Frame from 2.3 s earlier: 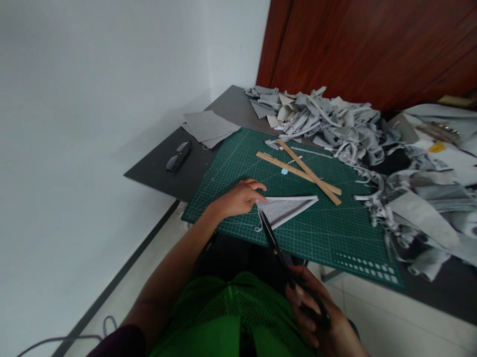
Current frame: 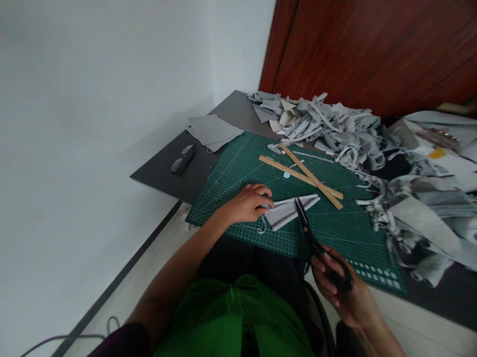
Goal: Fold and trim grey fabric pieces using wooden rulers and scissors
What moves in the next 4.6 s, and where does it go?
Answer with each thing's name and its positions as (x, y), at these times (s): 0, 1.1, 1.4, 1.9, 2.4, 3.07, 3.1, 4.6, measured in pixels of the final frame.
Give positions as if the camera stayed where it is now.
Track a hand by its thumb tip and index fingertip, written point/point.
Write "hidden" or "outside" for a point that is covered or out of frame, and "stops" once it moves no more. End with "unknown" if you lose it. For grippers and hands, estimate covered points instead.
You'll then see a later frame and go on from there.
black tailor's scissors: (313, 243) (294, 265) (293, 266) (294, 266) (294, 268) (285, 266) (284, 266) (276, 255)
tapered grey fabric piece: (287, 211) (295, 221) (292, 219) stops
left hand: (266, 211)/(273, 210) (269, 212)/(279, 219) (266, 205)/(276, 210) (258, 203)/(273, 212) (262, 201)/(272, 207) stops
right hand: (325, 257)/(319, 256) (316, 293)/(302, 280) (315, 292)/(303, 282) (315, 293)/(301, 281) (313, 295)/(301, 282) (300, 290)/(291, 278) (300, 290)/(290, 278) (281, 274)/(279, 264)

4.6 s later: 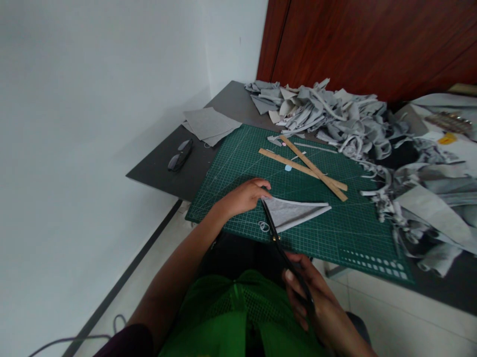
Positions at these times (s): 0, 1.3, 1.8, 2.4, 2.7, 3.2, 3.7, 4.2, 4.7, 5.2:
black tailor's scissors: (279, 250) (281, 246) (281, 247) (279, 245) (279, 245) (279, 244) (278, 243) stops
left hand: (260, 194)/(275, 200) (258, 195)/(274, 200) (257, 195)/(274, 200) (255, 196)/(273, 201) (255, 196)/(274, 201) (255, 196)/(274, 201) (259, 198)/(274, 201) (260, 203)/(274, 202) (260, 204)/(274, 202) (262, 206)/(274, 202)
right hand: (285, 270)/(282, 259) (290, 264)/(286, 259) (289, 264)/(285, 261) (283, 265)/(283, 258) (283, 264)/(283, 258) (286, 263)/(284, 258) (284, 258)/(282, 255) (283, 258)/(283, 254) (283, 260)/(283, 256) (278, 258)/(279, 253)

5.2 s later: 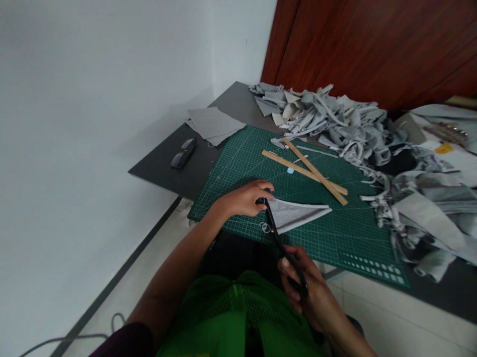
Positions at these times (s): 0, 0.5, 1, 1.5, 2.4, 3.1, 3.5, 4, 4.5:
black tailor's scissors: (278, 242) (278, 243) (277, 244) (298, 258) (304, 235) (311, 237) (320, 226) (321, 203) (323, 204)
tapered grey fabric piece: (293, 213) (293, 214) (292, 214) (295, 214) (295, 214) (305, 210) (283, 203) (280, 206) (278, 199)
left hand: (264, 207)/(276, 203) (264, 208)/(276, 203) (264, 208)/(275, 203) (271, 198)/(272, 205) (246, 179)/(246, 168) (297, 221)/(296, 223) (282, 204)/(277, 203) (290, 227)/(296, 219) (302, 243)/(299, 213)
right hand: (281, 258)/(280, 254) (281, 260)/(279, 255) (280, 261)/(279, 255) (307, 282)/(304, 271) (313, 252)/(308, 249) (322, 254)/(314, 250) (321, 250)/(321, 236) (335, 224)/(324, 209) (302, 213)/(288, 205)

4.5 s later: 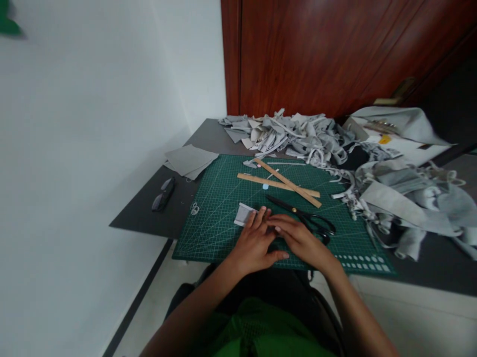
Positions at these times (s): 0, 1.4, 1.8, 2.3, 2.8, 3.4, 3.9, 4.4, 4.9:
tapered grey fabric piece: (257, 219) (272, 216) (271, 217) (267, 216) (266, 215) (261, 216) (247, 216) (244, 213) (234, 219)
left hand: (288, 257)/(281, 227) (264, 238)/(263, 235) (262, 235)/(264, 225) (263, 235)/(258, 229) (262, 234)/(259, 220) (252, 235)/(262, 237) (241, 239)/(241, 235) (248, 239)/(247, 239) (237, 227)/(235, 230)
right hand: (281, 228)/(266, 223) (284, 247)/(265, 235) (284, 248)/(265, 235) (273, 234)/(266, 235) (268, 236)/(263, 229) (269, 233)/(260, 234) (252, 248)/(239, 241) (259, 248)/(251, 240) (249, 261)/(246, 237)

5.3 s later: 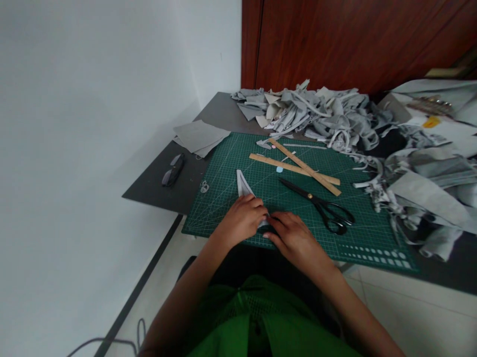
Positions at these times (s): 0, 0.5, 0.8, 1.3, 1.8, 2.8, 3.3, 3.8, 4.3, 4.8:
black tailor's scissors: (317, 200) (317, 200) (317, 200) (317, 200) (318, 200) (328, 243) (308, 282) (304, 275) stops
left hand: (263, 216)/(265, 219) (263, 217)/(274, 216) (264, 220)/(273, 223) (264, 222)/(277, 219) (266, 223)/(277, 220) (270, 223)/(281, 227) (270, 219)/(282, 223) (272, 218)/(281, 221) stops
right hand: (266, 233)/(265, 223) (279, 226)/(267, 221) (281, 227)/(272, 222) (283, 227)/(274, 223) (339, 223)/(327, 211) (320, 269)/(334, 247) (326, 325)/(303, 284) (304, 306)/(298, 274) (305, 306)/(302, 265) (311, 307)/(299, 269)

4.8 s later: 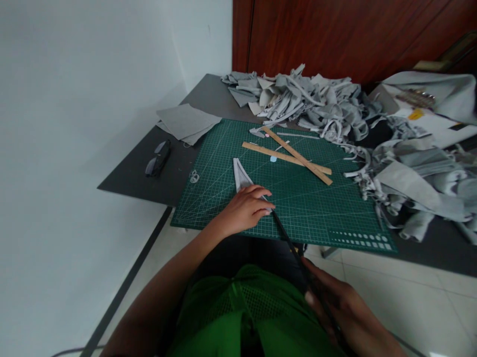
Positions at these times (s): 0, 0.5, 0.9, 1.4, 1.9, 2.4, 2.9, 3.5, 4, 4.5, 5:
right hand: (304, 292)/(292, 257) (314, 288)/(295, 258) (315, 286)/(298, 257) (315, 286)/(297, 255) (312, 287)/(298, 255) (311, 288)/(298, 257) (310, 285)/(298, 253) (310, 283)/(297, 254) (308, 284)/(295, 254) (312, 279)/(299, 253) (307, 280)/(293, 250)

